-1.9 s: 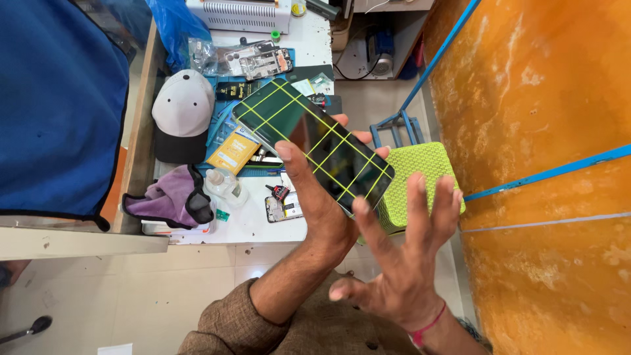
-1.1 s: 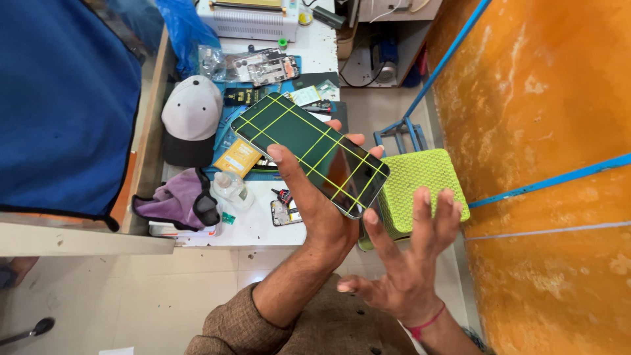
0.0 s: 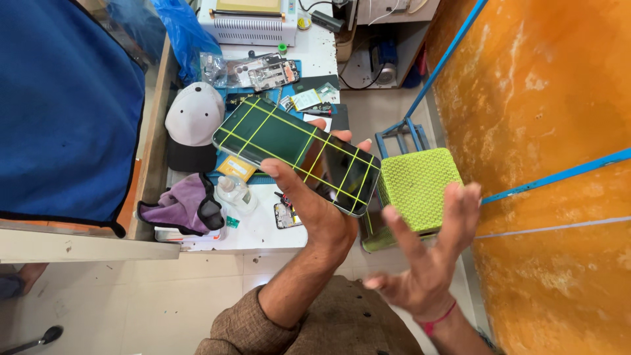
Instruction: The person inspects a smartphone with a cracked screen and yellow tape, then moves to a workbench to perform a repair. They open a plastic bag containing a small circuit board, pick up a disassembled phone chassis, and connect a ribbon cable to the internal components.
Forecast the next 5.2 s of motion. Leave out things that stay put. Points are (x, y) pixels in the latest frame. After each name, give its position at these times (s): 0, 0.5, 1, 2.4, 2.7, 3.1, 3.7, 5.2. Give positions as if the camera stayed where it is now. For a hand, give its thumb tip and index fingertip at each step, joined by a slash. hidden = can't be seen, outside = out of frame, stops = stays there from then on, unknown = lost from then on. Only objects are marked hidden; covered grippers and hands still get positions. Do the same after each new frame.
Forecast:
smartphone wrapped in yellow-green bands: (298, 156) (327, 160) (334, 164) (357, 166) (366, 173) (368, 176) (369, 167) (388, 188)
left hand: (265, 168)/(321, 124) (270, 160)/(355, 131) (270, 163)/(362, 133) (273, 150)/(400, 153) (300, 144)/(404, 148) (308, 142)/(409, 151) (308, 137)/(405, 144) (338, 154)/(422, 163)
right hand: (372, 285)/(389, 208) (363, 269)/(398, 190) (382, 280)/(412, 204) (408, 324)/(418, 228) (405, 323)/(407, 231) (407, 332)/(407, 241) (445, 337)/(433, 223) (426, 308)/(418, 222)

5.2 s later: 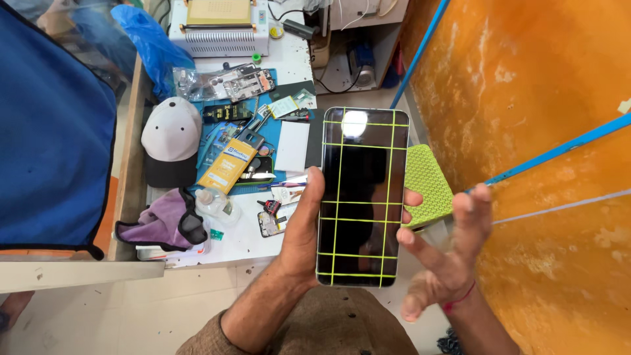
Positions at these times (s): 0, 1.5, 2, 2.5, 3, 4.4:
smartphone wrapped in yellow-green bands: (362, 196) (337, 171) (324, 166) (322, 167) (321, 163) (330, 167)
left hand: (309, 167)/(393, 169) (283, 166)/(355, 140) (278, 167)/(346, 143) (272, 166)/(339, 141) (273, 165)/(331, 136) (275, 160)/(341, 136)
right hand: (406, 313)/(394, 228) outside/(351, 263) (342, 332)/(339, 248) (373, 342)/(357, 253) (336, 316)/(347, 230) (331, 314)/(346, 234)

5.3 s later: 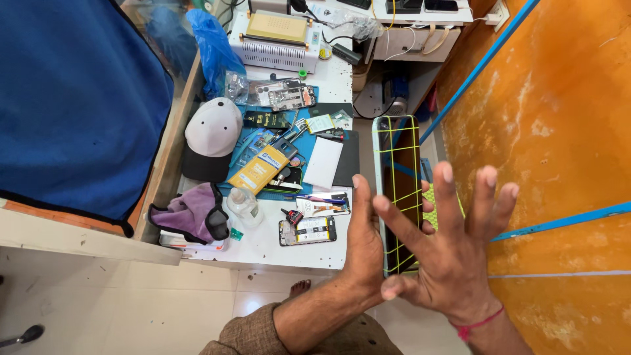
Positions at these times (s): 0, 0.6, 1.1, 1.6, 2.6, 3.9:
smartphone wrapped in yellow-green bands: (398, 193) (410, 197) (432, 216) (447, 227) (521, 279) (320, 243)
left hand: (353, 180)/(422, 190) (362, 181)/(428, 184) (382, 194)/(444, 190) (395, 198)/(472, 211) (436, 264)/(531, 250) (273, 231)/(342, 219)
right hand: (380, 291)/(379, 200) (392, 319)/(380, 219) (421, 267)/(414, 170) (429, 313)/(421, 234) outside (447, 274)/(400, 205)

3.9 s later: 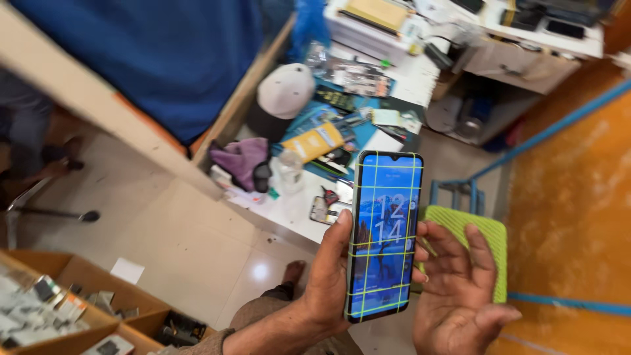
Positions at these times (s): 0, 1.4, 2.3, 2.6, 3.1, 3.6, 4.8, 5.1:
smartphone wrapped in yellow-green bands: (385, 237) (13, 204) outside outside outside outside outside outside
left hand: (342, 209)/(413, 221) outside outside outside outside outside outside outside
right hand: (516, 315)/(473, 229) (71, 244)/(61, 145) (10, 181)/outside (25, 182)/outside (24, 183)/outside (37, 185)/outside (37, 188)/(14, 67) (43, 187)/(10, 66)

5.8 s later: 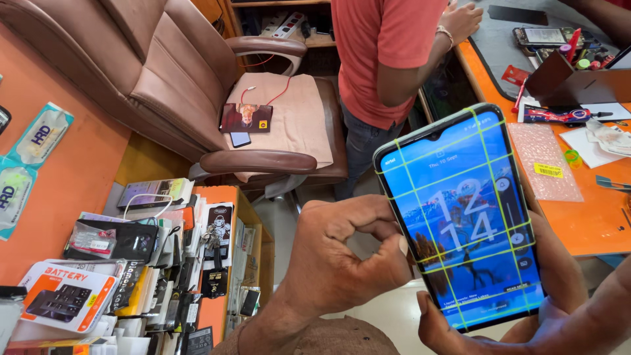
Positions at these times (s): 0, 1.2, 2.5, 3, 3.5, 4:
smartphone wrapped in yellow-green bands: (461, 219) (415, 233) (405, 237) (405, 234) (417, 225) (416, 229)
left hand: (398, 242)/(410, 228) (414, 264)/(373, 141) (372, 240)/(364, 159) (369, 234)/(359, 160) (381, 232)/(368, 150) (371, 221)/(364, 157)
right hand: (429, 296)/(535, 210) (418, 312)/(499, 199) (412, 310)/(483, 201) (410, 301)/(484, 200) (413, 297)/(515, 197) (408, 301)/(513, 201)

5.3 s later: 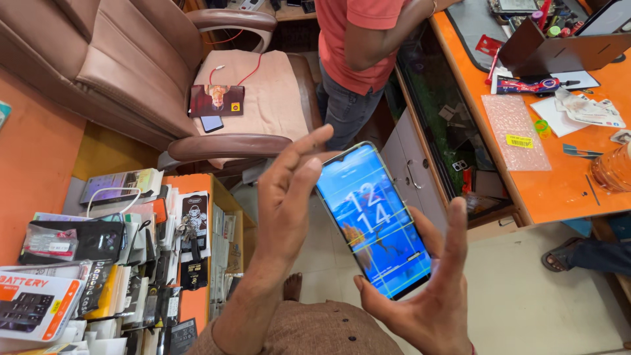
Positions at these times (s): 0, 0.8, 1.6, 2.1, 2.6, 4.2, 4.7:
smartphone wrapped in yellow-green bands: (375, 220) (365, 202) (364, 208) (423, 207) (486, 192) (370, 47) (427, 110)
left hand: (315, 161)/(331, 132) (318, 160)/(389, 170) (309, 161)/(388, 170) (389, 146)/(463, 177) (467, 134)/(517, 159) (376, 25)/(350, 31) (424, 97)/(399, 88)
right hand: (362, 281)/(467, 203) (350, 271)/(429, 189) (349, 275)/(448, 203) (403, 272)/(510, 229) (522, 238)/(548, 232) (494, 121)/(520, 109) unknown

